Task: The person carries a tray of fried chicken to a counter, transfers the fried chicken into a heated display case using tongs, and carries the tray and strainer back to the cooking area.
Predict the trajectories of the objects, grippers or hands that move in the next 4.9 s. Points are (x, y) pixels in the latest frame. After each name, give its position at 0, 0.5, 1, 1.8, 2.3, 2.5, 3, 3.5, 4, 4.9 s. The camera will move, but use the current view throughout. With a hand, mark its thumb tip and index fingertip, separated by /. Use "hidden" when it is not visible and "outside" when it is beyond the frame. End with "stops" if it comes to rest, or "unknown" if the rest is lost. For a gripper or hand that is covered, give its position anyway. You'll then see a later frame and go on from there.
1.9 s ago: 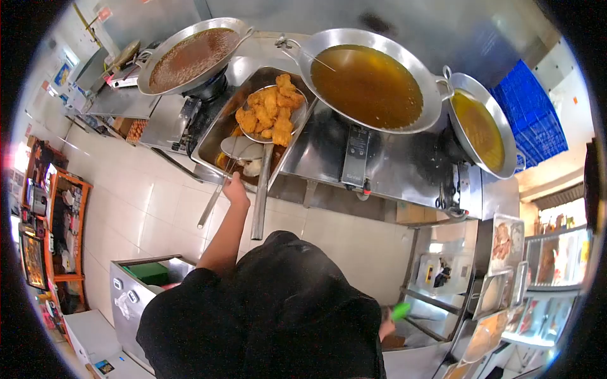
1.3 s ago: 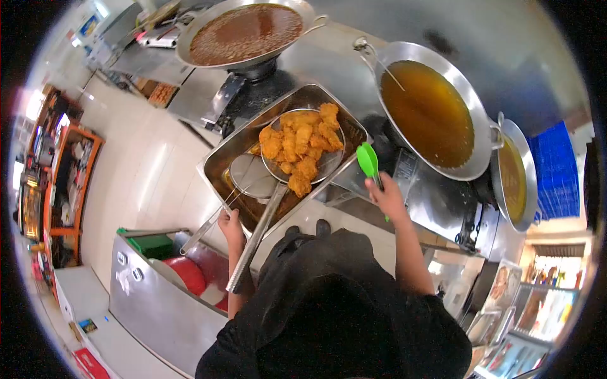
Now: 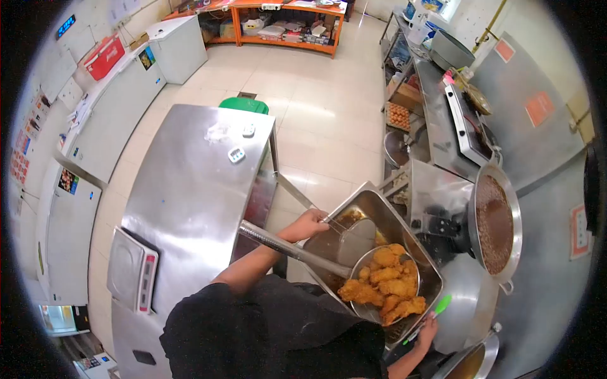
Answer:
rectangular steel tray: (370, 263) (356, 155) (330, 65) (298, 16) (271, 3) (262, 1) outside outside outside outside
large strainer with thick steel handle: (379, 282) (370, 173) (348, 61) (307, 10) outside outside outside outside outside outside
fine mesh skimmer with wire handle: (355, 241) (333, 129) (305, 54) (280, 11) outside outside outside outside stops
green-tipped tongs: (432, 316) (444, 203) (399, 64) (338, 5) outside outside outside outside outside outside
left hand: (325, 228)/(332, 227) (297, 115)/(300, 117) (274, 58)/(275, 59) (263, 12)/(264, 14) (243, 2)/(242, 3) (235, 1)/(235, 2) outside outside outside outside
right hand: (434, 312)/(426, 320) (445, 198)/(438, 210) (397, 61)/(396, 68) (335, 5)/(336, 10) outside outside outside outside outside outside

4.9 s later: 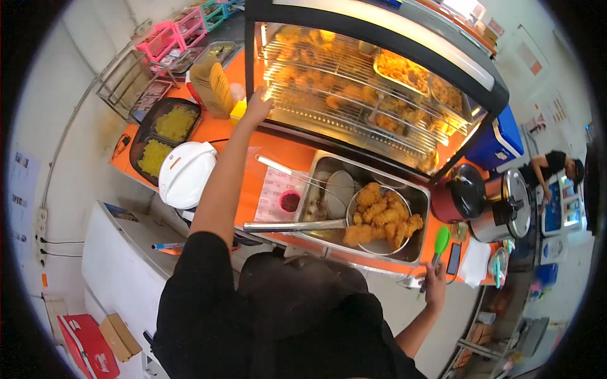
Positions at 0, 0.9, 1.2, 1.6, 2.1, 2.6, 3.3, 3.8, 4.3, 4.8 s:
green-tipped tongs: (435, 256) (349, 170) (306, 104) (288, 51) (283, 48) (288, 43) (280, 43) (318, 45) (331, 41) (317, 44)
sliding glass door of display case: (313, 83) (386, 85) stops
left hand: (272, 99)/(263, 87) (239, 124)/(242, 125) (246, 170)/(246, 174) (259, 172)/(256, 171) stops
right hand: (430, 264)/(432, 262) (349, 183)/(348, 181) (308, 107)/(307, 117) (285, 44)/(288, 55) (278, 39)/(280, 51) (281, 37)/(283, 46) (285, 34)/(277, 41) (313, 51)/(332, 52) (321, 44)/(336, 56) (309, 50)/(332, 54)

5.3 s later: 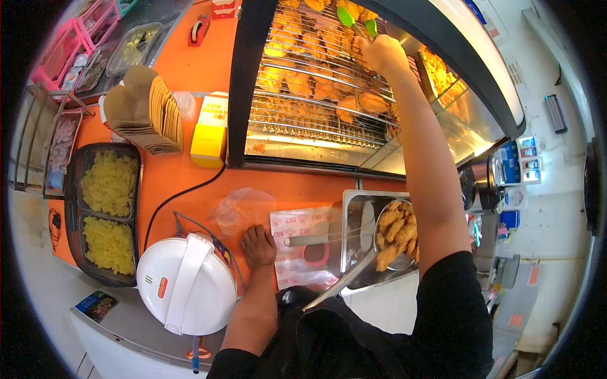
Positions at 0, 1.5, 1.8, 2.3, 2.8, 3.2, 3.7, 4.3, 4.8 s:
green-tipped tongs: (362, 30) (398, 278) (412, 280) (432, 285) (416, 263) (421, 268) (437, 283) (539, 160) outside
large fried chicken piece: hidden (402, 264) (415, 261) (432, 254) (421, 240) (425, 242) (444, 248) (546, 91) outside
right hand: (358, 38)/(376, 50) (396, 292)/(399, 291) (412, 292)/(408, 293) (434, 292)/(424, 291) (413, 269)/(406, 272) (420, 277)/(411, 274) (436, 294)/(428, 290) (538, 173)/(525, 171) outside

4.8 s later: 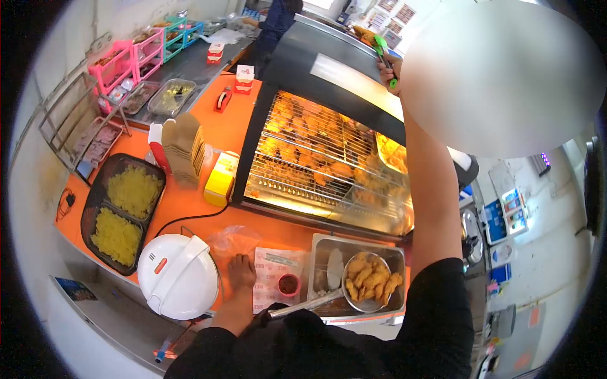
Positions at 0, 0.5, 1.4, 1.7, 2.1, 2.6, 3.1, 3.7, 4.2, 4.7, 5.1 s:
green-tipped tongs: (385, 59) (385, 65) (392, 308) (389, 306) (390, 306) (411, 309) (410, 305) (394, 309) (394, 304) (400, 307) (408, 306)
left hand: (252, 262)/(247, 261) (251, 262)/(246, 260) (262, 263)/(252, 261) (268, 265)/(259, 263) (260, 263)/(253, 261) stops
right hand: (383, 54)/(379, 60) (384, 51)/(381, 64) (388, 319)/(395, 320) (385, 317)/(393, 316) (385, 314)/(389, 318) (413, 319)/(405, 319) (414, 313)/(406, 316) (392, 319)/(398, 316) (392, 314)/(400, 310) (404, 308)/(405, 313) (417, 311)/(412, 316)

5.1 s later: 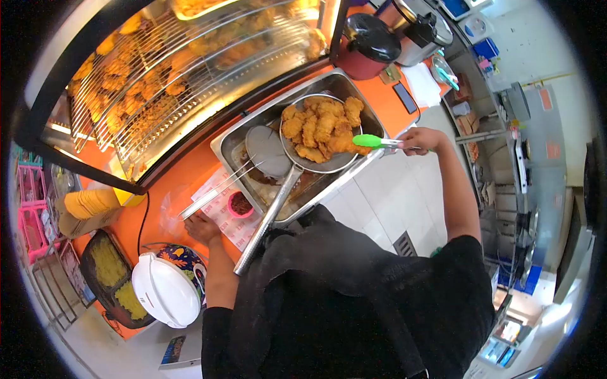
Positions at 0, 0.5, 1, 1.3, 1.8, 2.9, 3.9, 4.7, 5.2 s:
green-tipped tongs: (383, 143) hidden hidden hidden hidden (391, 121) (370, 145) (366, 147) (340, 109)
large fried chicken piece: hidden hidden hidden hidden hidden (355, 79) (345, 130) (351, 134) (320, 92)
left hand: (199, 211)/(192, 213) (195, 215)/(192, 216) (196, 217)/(192, 218) (198, 218)/(193, 219) (197, 218)/(193, 219) (200, 212)/(191, 213) (201, 210)/(195, 216) (269, 175)/(263, 172) (201, 203)/(200, 205)

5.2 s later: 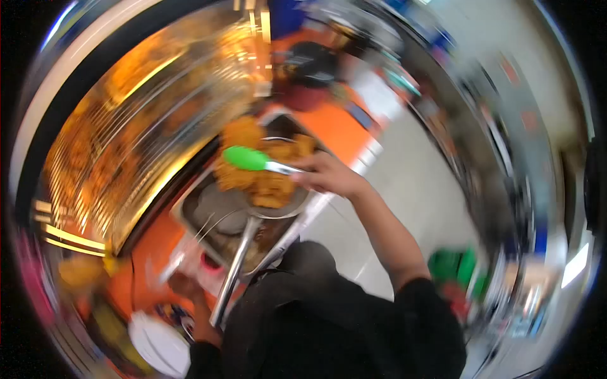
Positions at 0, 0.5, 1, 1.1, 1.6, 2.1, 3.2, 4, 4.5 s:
green-tipped tongs: (266, 164) (70, 191) (41, 180) (45, 170) (154, 175) (302, 191) (288, 186) (273, 195) (66, 190)
large fried chicken piece: (241, 153) (58, 196) (43, 185) (44, 184) hidden hidden hidden hidden hidden
rounded fried chicken piece: hidden hidden hidden hidden hidden (289, 173) (289, 173) (254, 169) (56, 172)
left hand: (179, 264)/(179, 266) (176, 276)/(174, 278) (176, 277)/(173, 279) (176, 277)/(174, 279) (178, 272)/(173, 274) (180, 271)/(176, 274) (180, 273)/(177, 277) stops
right hand: (293, 178)/(283, 173) (73, 192)/(85, 194) (40, 190)/(48, 175) (48, 178)/(57, 165) (168, 195)/(182, 173) (311, 199)/(323, 207) (291, 198)/(306, 202) (284, 214)/(287, 218) (72, 195)/(84, 195)

